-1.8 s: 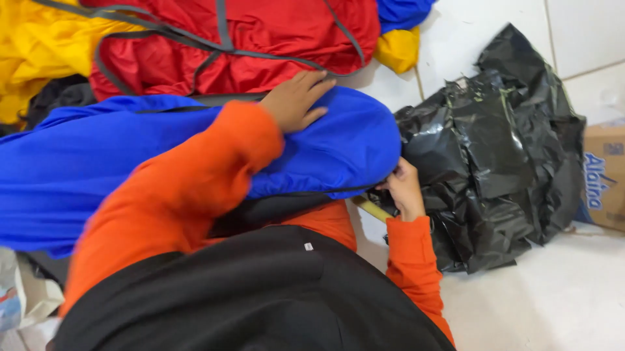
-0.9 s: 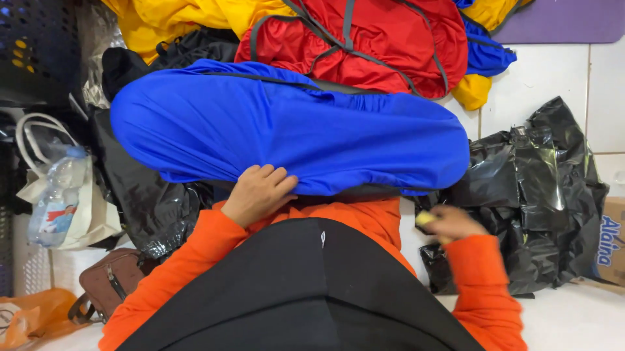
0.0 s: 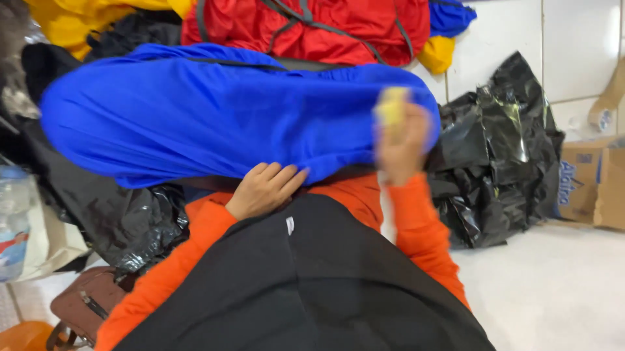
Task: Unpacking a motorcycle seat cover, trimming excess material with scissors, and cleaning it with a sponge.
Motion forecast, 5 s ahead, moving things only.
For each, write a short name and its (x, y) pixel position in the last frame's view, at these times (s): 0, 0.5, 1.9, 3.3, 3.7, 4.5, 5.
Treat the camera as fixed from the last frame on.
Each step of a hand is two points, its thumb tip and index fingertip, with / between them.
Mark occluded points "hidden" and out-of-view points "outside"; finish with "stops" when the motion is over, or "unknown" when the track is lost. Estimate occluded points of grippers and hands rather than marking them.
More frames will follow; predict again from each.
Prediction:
blue fabric seat cover: (239, 117) (231, 120) (230, 113) (259, 101) (243, 105) (266, 103) (268, 106)
yellow sponge: (393, 109) (452, 97) (433, 64) (359, 140) (419, 122) (348, 130) (280, 143)
left hand: (295, 177)/(302, 170) (305, 182)/(309, 181) (326, 46)/(331, 54) (394, 120)/(411, 102) (375, 117)/(392, 101) (280, 141)/(270, 89) (252, 134)/(224, 85)
right hand: (383, 123)/(389, 101) (442, 111)/(454, 91) (420, 73)/(426, 64) (364, 145)/(372, 126) (403, 138)/(426, 114) (360, 127)/(340, 121) (298, 130)/(280, 127)

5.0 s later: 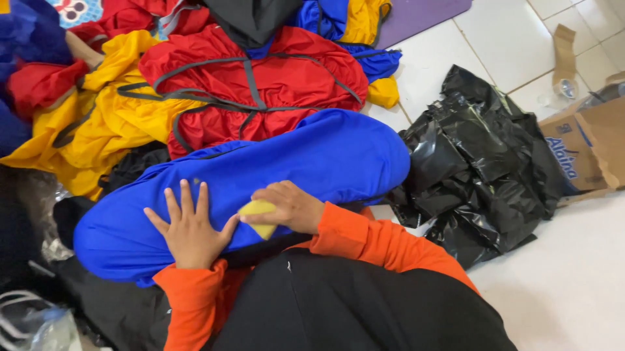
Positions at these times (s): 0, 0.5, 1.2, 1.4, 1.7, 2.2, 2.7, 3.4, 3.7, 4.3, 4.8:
blue fabric seat cover: (239, 190) (241, 190) (251, 183) (247, 191) (247, 184) (241, 188) (236, 188) (239, 183) (237, 184) (239, 187) (242, 187)
yellow sponge: (259, 216) (270, 151) (177, 211) (155, 90) (124, 181) (105, 192) (72, 203) (149, 231) (235, 249) (262, 253) (289, 216)
left hand: (236, 217)/(202, 185) (213, 222)/(155, 202) (209, 220)/(137, 214) (212, 221)/(129, 223) (202, 223)/(112, 245) (198, 235)/(106, 251) (200, 237)/(111, 252) (117, 237)/(93, 221) (164, 198)/(136, 183) (174, 196)/(137, 179) (234, 193)/(221, 172)
right hand: (273, 201)/(255, 203) (291, 166)/(268, 143) (178, 186)/(160, 193) (177, 117)/(146, 93) (126, 172)/(125, 171) (124, 183)/(100, 187) (86, 196)/(61, 199) (171, 221)/(149, 225) (236, 230)/(218, 246) (264, 238)/(245, 250) (300, 209)/(284, 216)

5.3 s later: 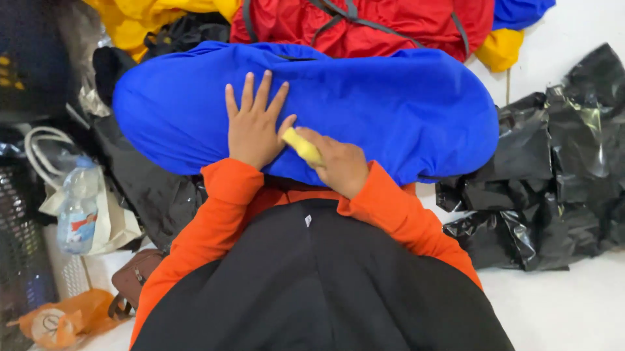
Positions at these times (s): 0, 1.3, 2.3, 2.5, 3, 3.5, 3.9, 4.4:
blue fabric seat cover: (305, 112) (324, 115) (317, 118) (310, 124) (318, 120) (315, 115) (306, 117) (309, 117)
yellow sponge: (303, 147) (371, 114) (441, 87) (476, 74) (430, 85) (361, 130) (508, 131) (459, 155)
left hand: (294, 116)/(287, 84) (314, 133)/(294, 86) (299, 124)/(287, 131) (300, 120)/(284, 131) (303, 121)/(286, 130) (303, 120)/(285, 128) (304, 120)/(286, 128) (308, 120)/(288, 128)
right hand: (309, 158)/(309, 126) (362, 129)/(375, 103) (441, 90)/(444, 68) (467, 72)/(486, 49) (432, 83)/(439, 64) (363, 133)/(361, 117) (495, 124)/(514, 110) (462, 152)/(461, 143)

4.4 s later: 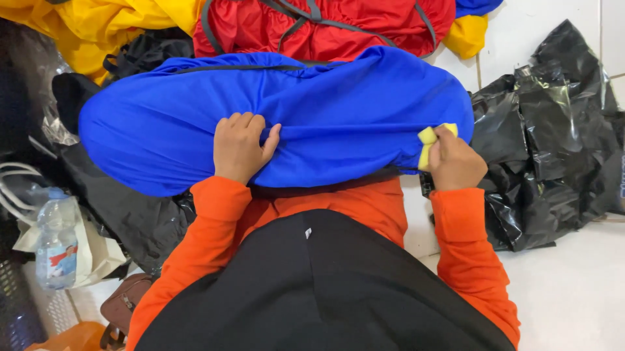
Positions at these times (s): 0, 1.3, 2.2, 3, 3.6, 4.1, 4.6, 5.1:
yellow sponge: (434, 143) (431, 65) (383, 124) (444, 182) (418, 192) stops
left hand: (278, 125)/(258, 135) (286, 157)/(252, 109) (285, 155)/(276, 122) stops
right hand: (436, 140)/(434, 131) (428, 75)/(431, 60) (374, 137)/(383, 115) (436, 180)/(446, 163) (431, 182)/(448, 172) (430, 168)/(437, 174) (469, 156)/(464, 164) (490, 121)/(487, 127)

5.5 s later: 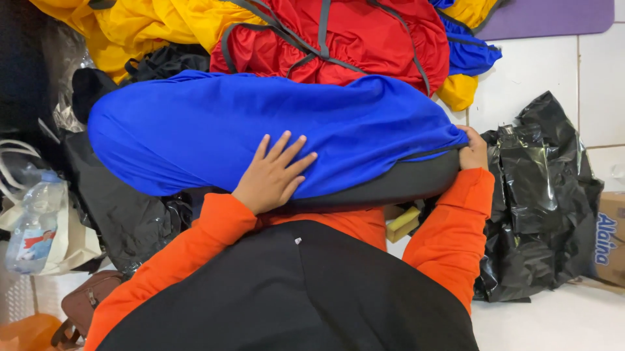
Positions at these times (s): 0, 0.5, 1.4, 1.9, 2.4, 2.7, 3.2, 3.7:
blue fabric seat cover: (273, 135) (269, 126) (258, 135) (258, 134) (242, 133) (220, 127) (229, 133) (253, 122)
left hand: (301, 176)/(316, 155) (312, 178)/(324, 156) (236, 155)/(231, 133) (105, 154)/(129, 146) (34, 129)/(44, 118) outside/(4, 103) (57, 169)/(60, 148) (95, 137)/(100, 128)
right hand: (460, 135)/(453, 125) (459, 101)/(448, 88) (336, 149)/(338, 117) (286, 172)/(277, 138) (262, 219)/(242, 159) (262, 219)/(239, 158) (308, 190)/(306, 149) (366, 153)/(359, 148)

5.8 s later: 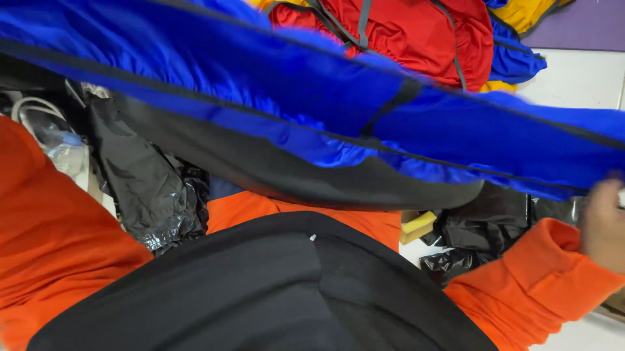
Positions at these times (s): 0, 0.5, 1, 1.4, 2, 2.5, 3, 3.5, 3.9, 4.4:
blue fabric seat cover: hidden (299, 129) (289, 129) (290, 113) (295, 118) (284, 119) (277, 113) (283, 120) (282, 116) (286, 111)
yellow sponge: (417, 227) (417, 227) (417, 227) (417, 227) (433, 229) (357, 143) (459, 138) (439, 118) (346, 128) (332, 120)

